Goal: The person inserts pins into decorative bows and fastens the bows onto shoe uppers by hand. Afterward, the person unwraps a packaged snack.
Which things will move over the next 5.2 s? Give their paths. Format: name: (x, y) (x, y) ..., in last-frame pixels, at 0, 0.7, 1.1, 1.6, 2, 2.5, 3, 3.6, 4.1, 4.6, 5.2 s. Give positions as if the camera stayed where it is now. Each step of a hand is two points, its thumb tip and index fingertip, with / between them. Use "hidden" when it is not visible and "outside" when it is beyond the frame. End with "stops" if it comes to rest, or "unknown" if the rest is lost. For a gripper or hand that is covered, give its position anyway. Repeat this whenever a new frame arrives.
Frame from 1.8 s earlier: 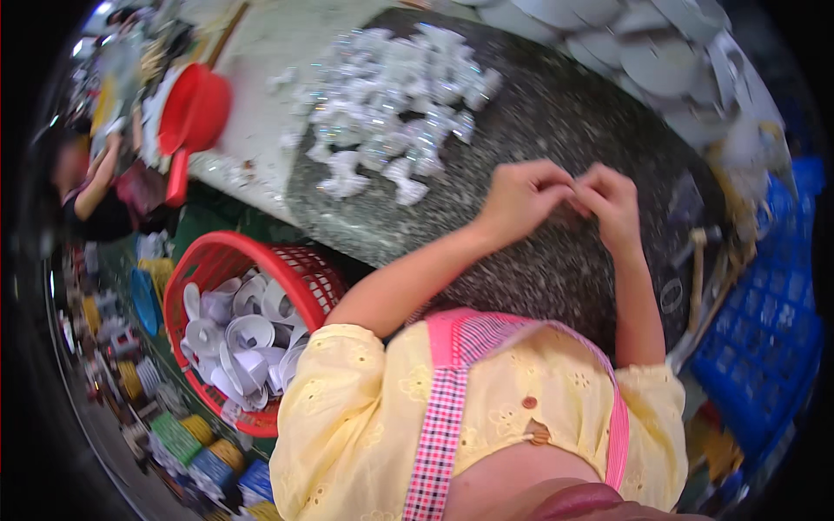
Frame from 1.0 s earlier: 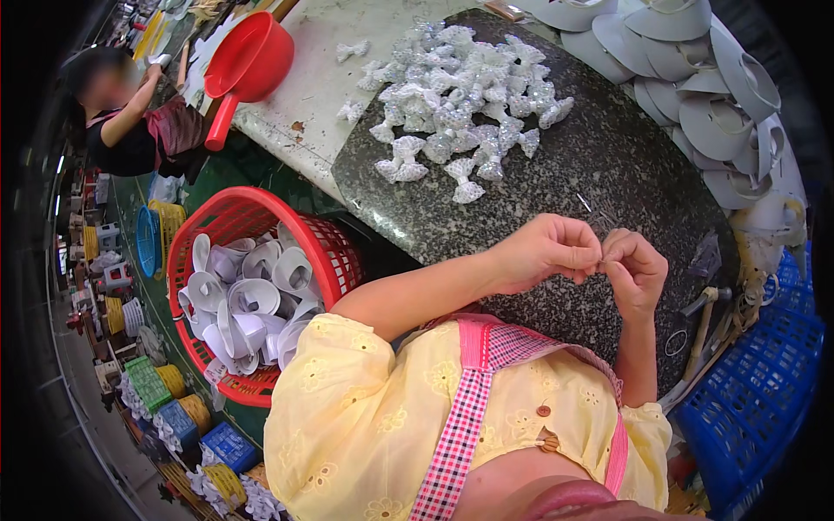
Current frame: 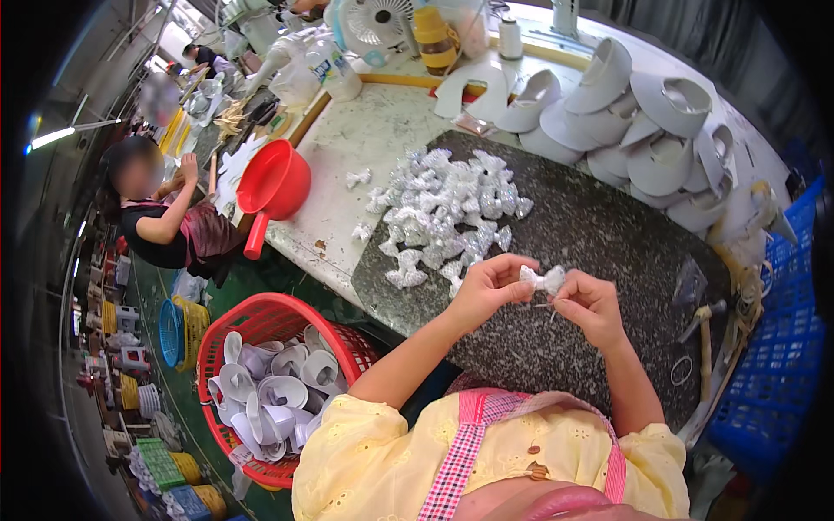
glittery white bow: (542, 280) (552, 295) (552, 298) (556, 296) (567, 306) (563, 314) (561, 310) (567, 306) stops
thin metal pin: (546, 305) (566, 294) (565, 299) (550, 307) hidden hidden hidden (584, 301) hidden hidden hidden
left hand: (531, 289)/(538, 269) (542, 297)/(549, 284) (542, 299)/(550, 286) (543, 307)/(552, 289) (555, 322)/(568, 311) (558, 328)/(560, 316) (553, 317)/(554, 301) (558, 311)/(559, 300) (561, 313)/(563, 303) (561, 314)/(559, 308) (554, 307)/(566, 268)
right hand: (556, 304)/(559, 304) (579, 287)/(580, 295) (576, 289)/(576, 293) (570, 300)/(575, 300) (577, 307)/(585, 309) (566, 312)/(572, 313) (572, 295)/(575, 296) (569, 318)/(578, 301) (570, 311)/(585, 298) (576, 311)/(591, 299) (576, 308)/(587, 298)

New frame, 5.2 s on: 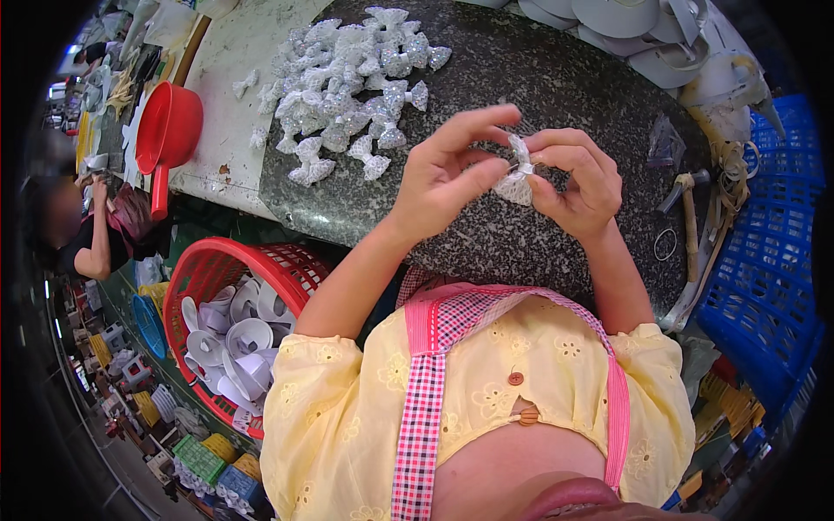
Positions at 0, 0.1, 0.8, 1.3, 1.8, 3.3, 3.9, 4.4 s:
glittery white bow: (520, 171) (521, 176) (514, 181) (491, 180) (484, 218) (438, 202) (459, 233) (479, 195)
white shoe upper: hidden hidden hidden hidden hidden (414, 201) (459, 158) (469, 170)
left hand: (497, 171)/(504, 118) (505, 175)/(519, 135) (482, 182)/(491, 156) (466, 186)/(476, 164) (458, 219)/(464, 207) (394, 172)/(415, 150) (435, 145)/(448, 136) (445, 185)/(454, 170)
right hand: (528, 170)/(542, 156) (527, 173)/(540, 158) (512, 190)/(524, 171) (492, 185)/(488, 168) (489, 218)/(484, 205) (435, 212)/(436, 192) (463, 235)/(463, 222) (480, 202)/(487, 187)

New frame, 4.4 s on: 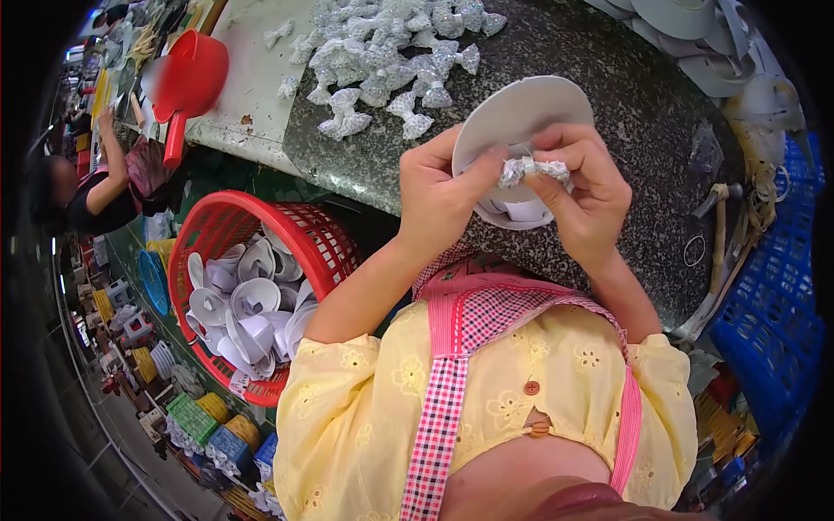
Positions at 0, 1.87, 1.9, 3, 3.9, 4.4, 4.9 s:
glittery white bow: (532, 169) (530, 175) (530, 175) (546, 189) (597, 200) (542, 216) (544, 213)
white shoe upper: (524, 141) (537, 158) (537, 158) (532, 174) (583, 164) (551, 191) (546, 186)
left hand: (496, 153)/(506, 139) (498, 174)/(505, 148) (500, 177)/(506, 145) (486, 191)/(496, 164) (551, 201)/(553, 121) (512, 177)/(527, 168) (507, 168)/(518, 157)
right hand: (531, 177)/(541, 162) (523, 177)/(545, 184) (524, 175)/(545, 183) (528, 191)/(546, 185) (584, 190)/(601, 187) (541, 215)/(560, 224) (543, 211)/(563, 220)

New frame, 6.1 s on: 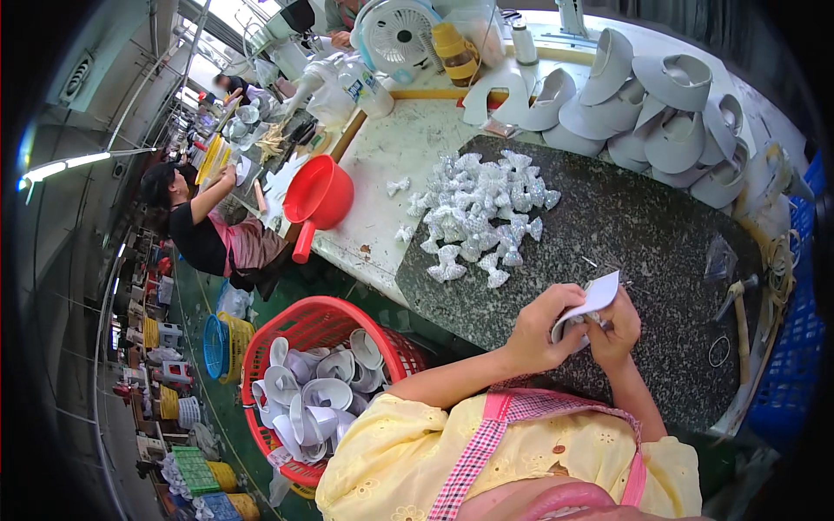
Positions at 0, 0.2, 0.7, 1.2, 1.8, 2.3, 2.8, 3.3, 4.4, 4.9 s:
glittery white bow: (593, 319) (594, 322) (582, 319) (587, 310) (603, 311) (599, 300) hidden hidden hidden hidden
white shoe upper: (586, 306) (586, 309) (580, 315) (584, 307) (596, 300) (593, 303) (597, 318) (591, 316) (592, 321) (603, 327)
right hand: (587, 310)/(597, 313) (587, 314)/(600, 317) (584, 317)/(597, 320) (587, 311)/(601, 313) (600, 300)/(611, 296) (602, 301)/(617, 291) (597, 314)/(619, 311) (600, 326)/(600, 287) (606, 317)/(613, 308) (613, 308)/(616, 301)

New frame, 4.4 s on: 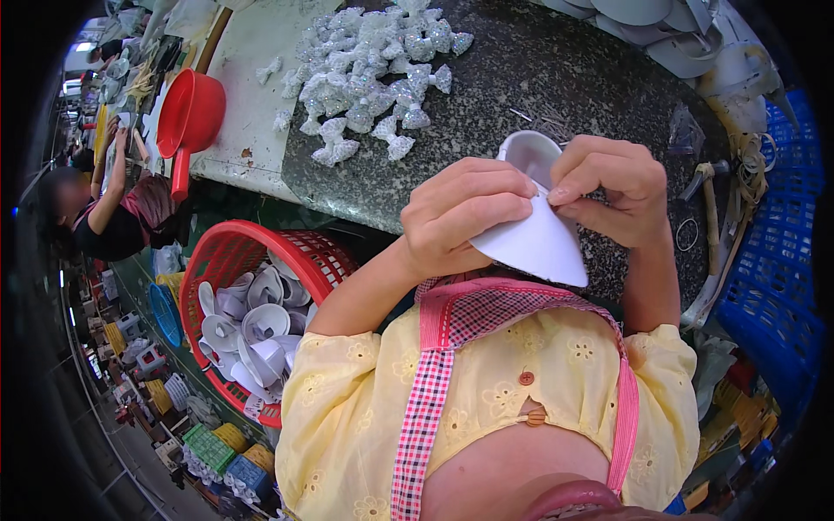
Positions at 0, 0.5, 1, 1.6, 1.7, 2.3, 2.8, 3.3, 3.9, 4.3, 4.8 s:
thin metal pin: hidden hidden hidden (537, 160) (536, 166) hidden hidden (520, 172) hidden hidden hidden
white shoe upper: (534, 215) (542, 230) (533, 218) (531, 170) (536, 181) (518, 175) (525, 186) (525, 187) (513, 196) (517, 188) (516, 186)
left hand: (530, 228)/(524, 204) (538, 218)/(530, 191) (533, 199)/(525, 176) (522, 185)/(509, 161) (529, 195)/(518, 171) (518, 184)/(504, 164) (538, 207)/(512, 184) (514, 205)/(506, 180) (513, 220)/(503, 194) (500, 199)/(495, 179) (510, 197)/(493, 177)
right hand: (555, 208)/(565, 198) (562, 194)/(568, 187) (554, 185)/(561, 177) (560, 224)/(572, 156) (533, 210)/(555, 160) (518, 181)/(538, 148) (529, 192)/(541, 160) (525, 191)/(538, 161) (503, 219)/(526, 177) (510, 199)/(515, 161) (509, 191)/(519, 155)

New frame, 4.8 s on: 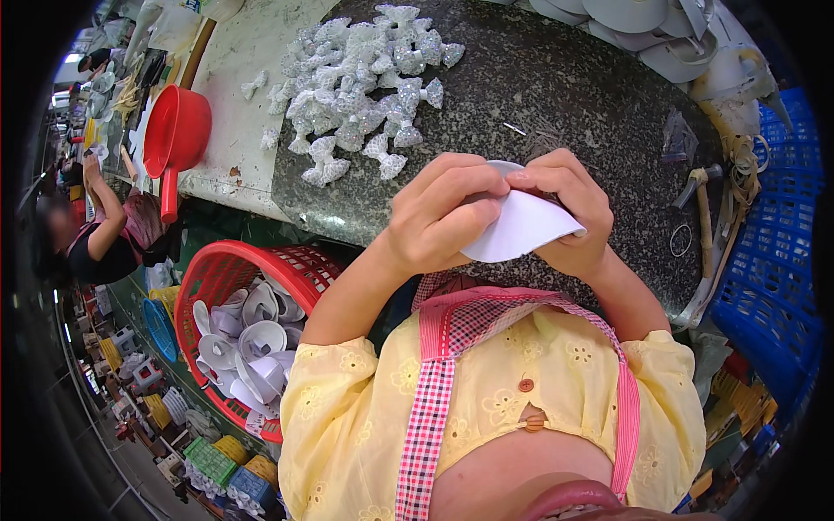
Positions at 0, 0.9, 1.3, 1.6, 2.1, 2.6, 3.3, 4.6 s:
white shoe upper: (516, 216) (486, 132) hidden outside outside stops
small clear plastic packet: hidden outside outside outside outside outside outside (629, 130)
left hand: (508, 221)/(492, 205) (461, 102)/(463, 73) (466, 109)/(461, 91) (515, 166)/(515, 155) (527, 162)/(515, 158) (558, 211)/(536, 198) (579, 206)/(564, 200) unknown
right hand: (507, 214)/(517, 179) (507, 102)/(493, 90) unknown

